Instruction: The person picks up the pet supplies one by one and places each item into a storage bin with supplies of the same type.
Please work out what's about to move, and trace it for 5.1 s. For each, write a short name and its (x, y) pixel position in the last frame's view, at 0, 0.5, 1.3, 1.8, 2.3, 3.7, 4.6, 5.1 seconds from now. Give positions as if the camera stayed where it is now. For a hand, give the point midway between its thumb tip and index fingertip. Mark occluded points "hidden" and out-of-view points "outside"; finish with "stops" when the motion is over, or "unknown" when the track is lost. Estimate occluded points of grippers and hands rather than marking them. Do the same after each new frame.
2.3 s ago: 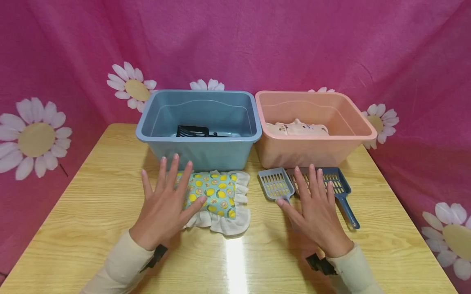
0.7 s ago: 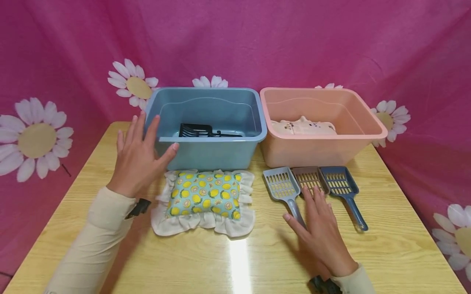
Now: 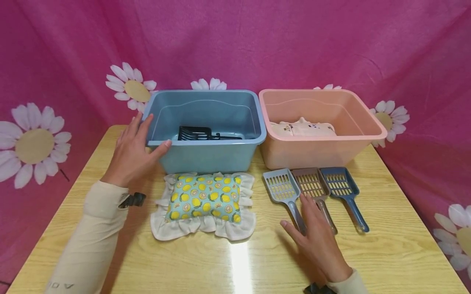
right hand: (292, 205) (294, 207) (293, 208) (293, 210) (296, 210) (303, 208) (304, 208) (308, 206)

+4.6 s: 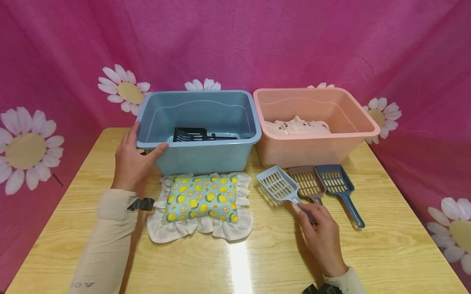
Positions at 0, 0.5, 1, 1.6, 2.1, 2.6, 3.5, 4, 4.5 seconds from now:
light blue litter scoop: (283, 189) (285, 185) (286, 179) (289, 178) (285, 171) (277, 164) (266, 152) (260, 141) (260, 113)
right hand: (300, 206) (304, 204) (307, 202) (312, 201) (310, 195) (303, 187) (292, 174) (289, 162) (293, 133)

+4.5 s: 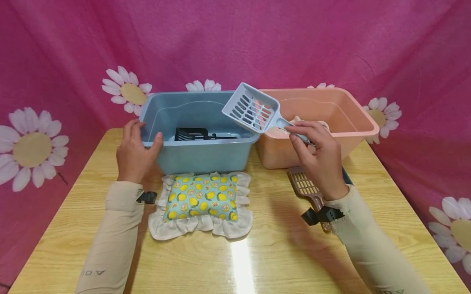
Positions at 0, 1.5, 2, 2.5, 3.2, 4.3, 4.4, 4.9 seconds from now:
light blue litter scoop: (258, 113) (218, 96) (208, 98) (198, 111) (197, 117) (202, 134) (202, 134) (207, 136)
left hand: (159, 129) (162, 128) (163, 129) (164, 129) (167, 131) stops
right hand: (291, 132) (248, 105) (237, 105) (227, 113) (224, 117) (222, 129) stops

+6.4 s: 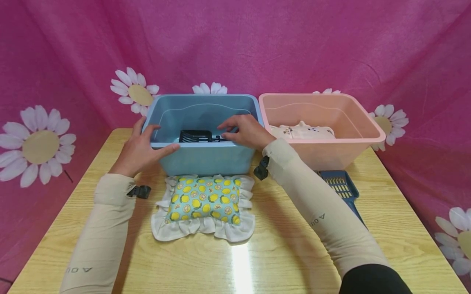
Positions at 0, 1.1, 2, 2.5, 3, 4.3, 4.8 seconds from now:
right hand: (224, 134) (235, 126) (260, 133) (277, 141) (296, 152) (309, 176) (315, 183)

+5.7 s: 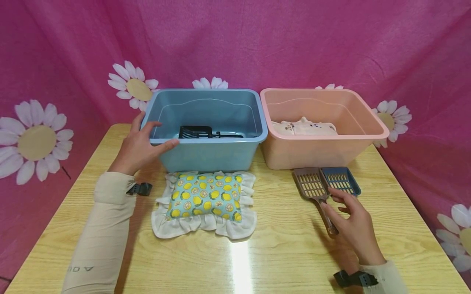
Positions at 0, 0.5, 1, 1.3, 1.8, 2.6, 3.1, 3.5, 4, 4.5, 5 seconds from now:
right hand: (323, 194) (324, 199) (325, 203) (325, 204) (326, 205) (324, 205) (323, 204) (323, 203) (324, 204) (328, 205) (330, 205)

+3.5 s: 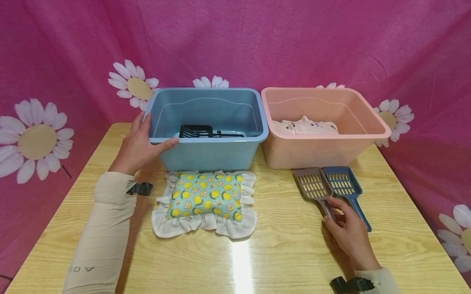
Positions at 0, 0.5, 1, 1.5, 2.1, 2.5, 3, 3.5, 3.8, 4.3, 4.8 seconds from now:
brown litter scoop: (315, 189) (314, 193) (316, 193) (317, 195) (316, 193) (316, 192) (316, 189) (316, 187) (314, 184) (310, 180) (309, 176)
right hand: (324, 203) (325, 204) (328, 205) (331, 205) (331, 201) (332, 200) (333, 200) (334, 197) (331, 195) (330, 191) (329, 188)

